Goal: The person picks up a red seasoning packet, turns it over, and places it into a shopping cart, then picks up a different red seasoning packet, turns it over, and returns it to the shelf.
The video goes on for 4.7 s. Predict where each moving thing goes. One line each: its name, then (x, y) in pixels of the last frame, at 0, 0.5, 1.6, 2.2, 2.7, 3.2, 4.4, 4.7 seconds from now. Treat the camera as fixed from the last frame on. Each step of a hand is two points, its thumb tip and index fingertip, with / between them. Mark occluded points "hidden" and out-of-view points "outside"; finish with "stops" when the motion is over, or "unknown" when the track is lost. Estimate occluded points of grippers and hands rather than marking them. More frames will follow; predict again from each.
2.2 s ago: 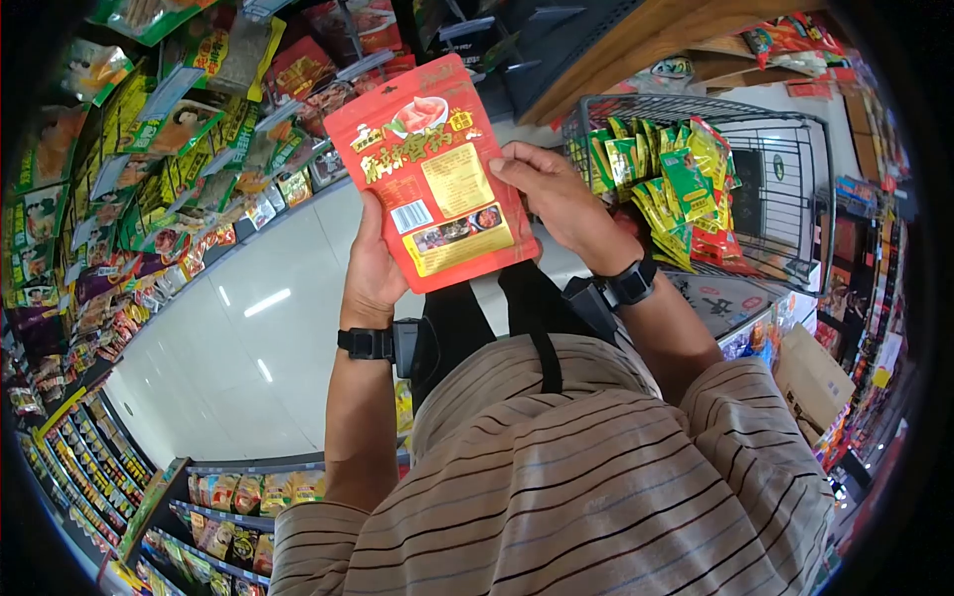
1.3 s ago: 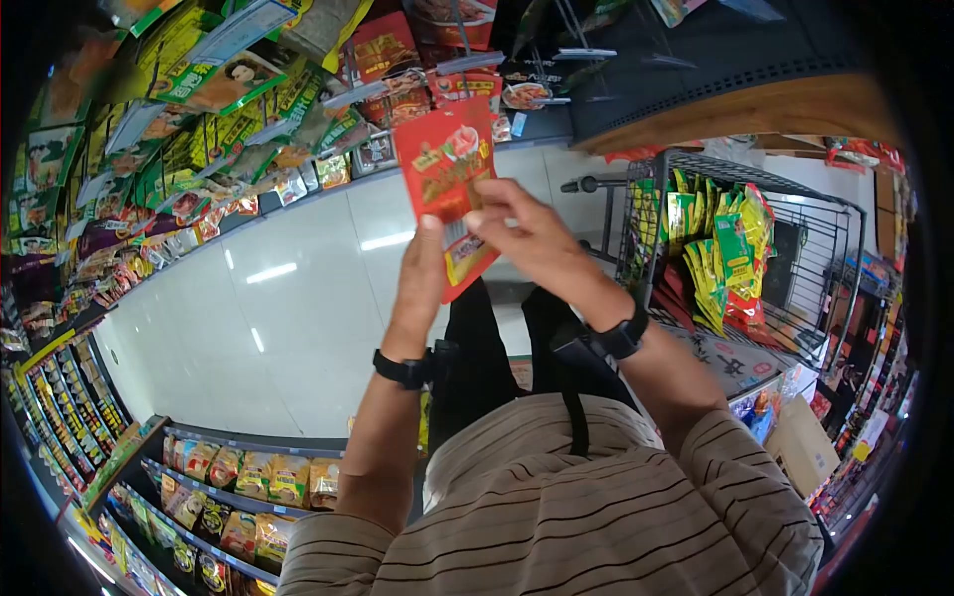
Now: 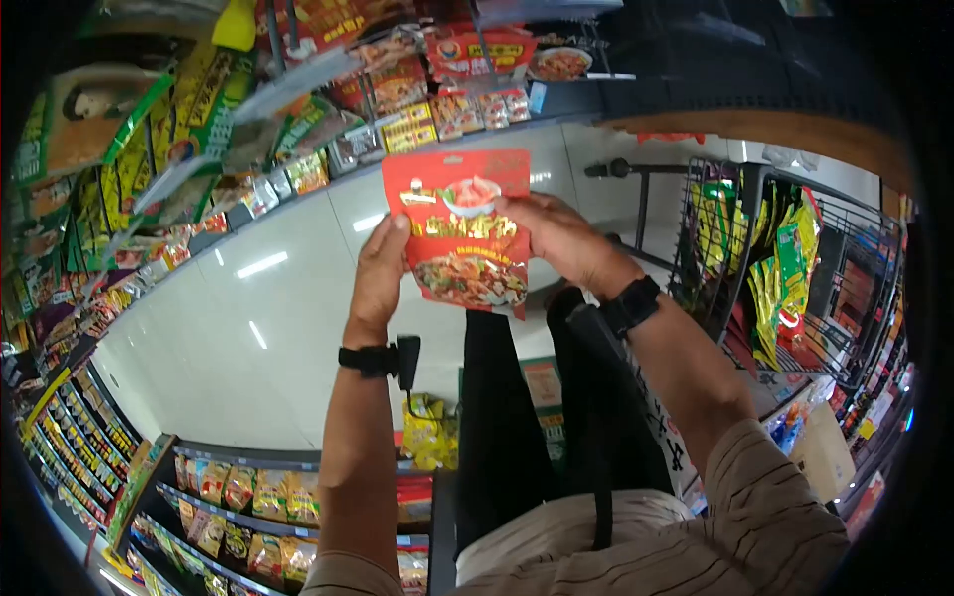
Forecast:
red seasoning packet: (461, 229) (409, 164) (390, 129) (389, 119) (385, 92) (401, 77) stops
left hand: (400, 216)/(416, 208) (366, 160)/(373, 165) (348, 138)/(353, 136) (350, 135)/(354, 130) (340, 103)/(350, 108) (386, 268)/(388, 272) (673, 324)/(652, 322) (672, 337)/(649, 335)
right hand: (502, 199)/(485, 203) (429, 144)/(428, 141) (410, 109)/(409, 108) (408, 98)/(408, 107) (422, 83)/(425, 81) (480, 307)/(483, 309) (829, 353)/(826, 354) (817, 357)/(815, 355)

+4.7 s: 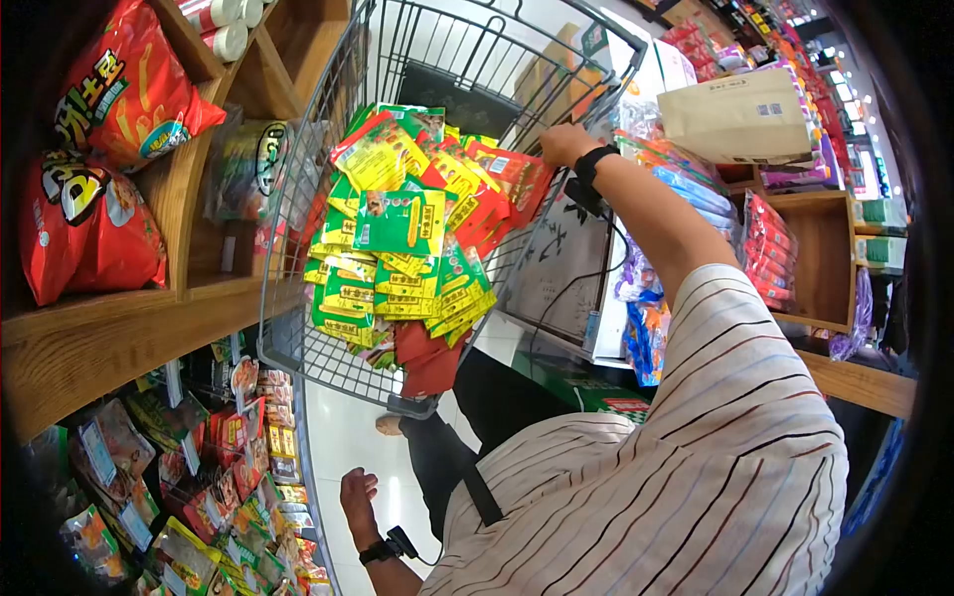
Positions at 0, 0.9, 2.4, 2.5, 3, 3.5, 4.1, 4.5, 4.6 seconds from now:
red seasoning packet: (511, 179) (503, 179) (363, 299) (360, 298) (350, 310) (316, 393) (267, 550) (263, 566) (264, 574)
bunch of red seasoning packets: (504, 191) (500, 191) (384, 299) (385, 295) (343, 357) stops
left hand: (357, 473)/(363, 471) (367, 475)/(373, 472) (383, 504)/(389, 498) (382, 503)/(389, 498) (371, 499)/(376, 494) (343, 491)/(324, 474) (262, 566)/(260, 539) outside/(245, 583) outside/(244, 590)
right hand: (552, 154)/(553, 152) (538, 155)/(539, 151) (357, 252)/(343, 246) (358, 240)/(347, 233) (345, 259)/(343, 257) (272, 351)/(265, 346) (204, 569)/(193, 543) (257, 569)/(254, 550) (257, 581)/(263, 573)

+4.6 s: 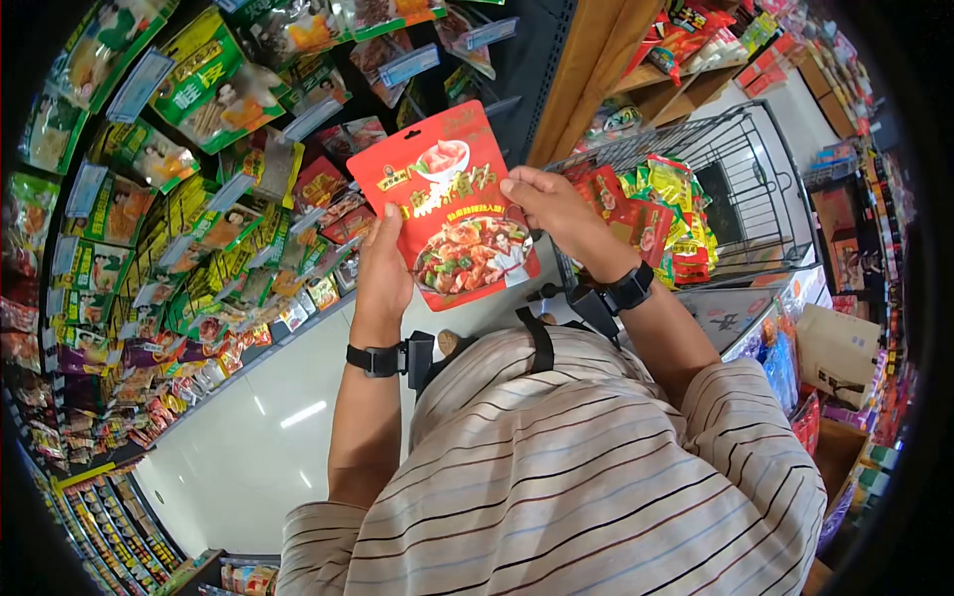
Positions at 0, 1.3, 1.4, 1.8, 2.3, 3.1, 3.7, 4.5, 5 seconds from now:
red seasoning packet: (447, 207) (298, 262) (268, 278) (280, 277) (296, 261) stops
left hand: (388, 204)/(408, 188) (276, 282)/(319, 241) (291, 281)/(325, 254) (262, 292)/(305, 260) (266, 286)/(301, 259) (233, 292)/(277, 257) (237, 291)/(282, 258) unknown
right hand: (502, 182)/(492, 192) (282, 273)/(289, 273) (262, 305)/(264, 290) (339, 246)/(336, 240) (346, 243)/(352, 252) (345, 248)/(347, 260) (345, 252)/(349, 265) (338, 251)/(340, 262) (340, 249)/(343, 260)

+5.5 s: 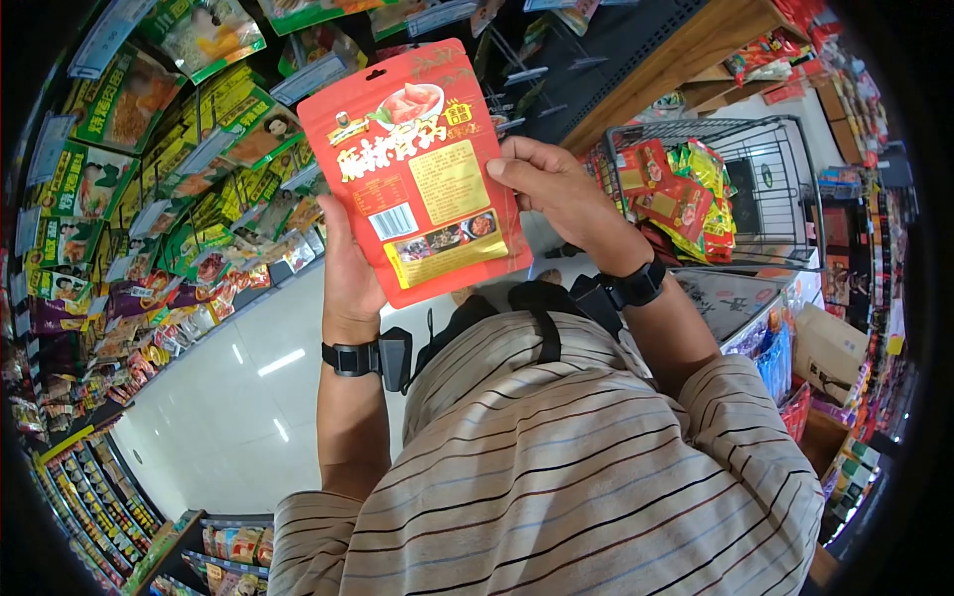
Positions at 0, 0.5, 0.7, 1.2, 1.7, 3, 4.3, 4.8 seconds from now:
red seasoning packet: (416, 173) (415, 179) (418, 185) (453, 168) (456, 177) (457, 213) (400, 192) (398, 187)
right hand: (495, 163)/(488, 174) (485, 165)/(478, 174) (491, 163)/(490, 165) (436, 160)/(466, 154) (480, 197)/(482, 187) (476, 170)/(471, 174) (412, 167)/(409, 168) (407, 162)/(412, 161)

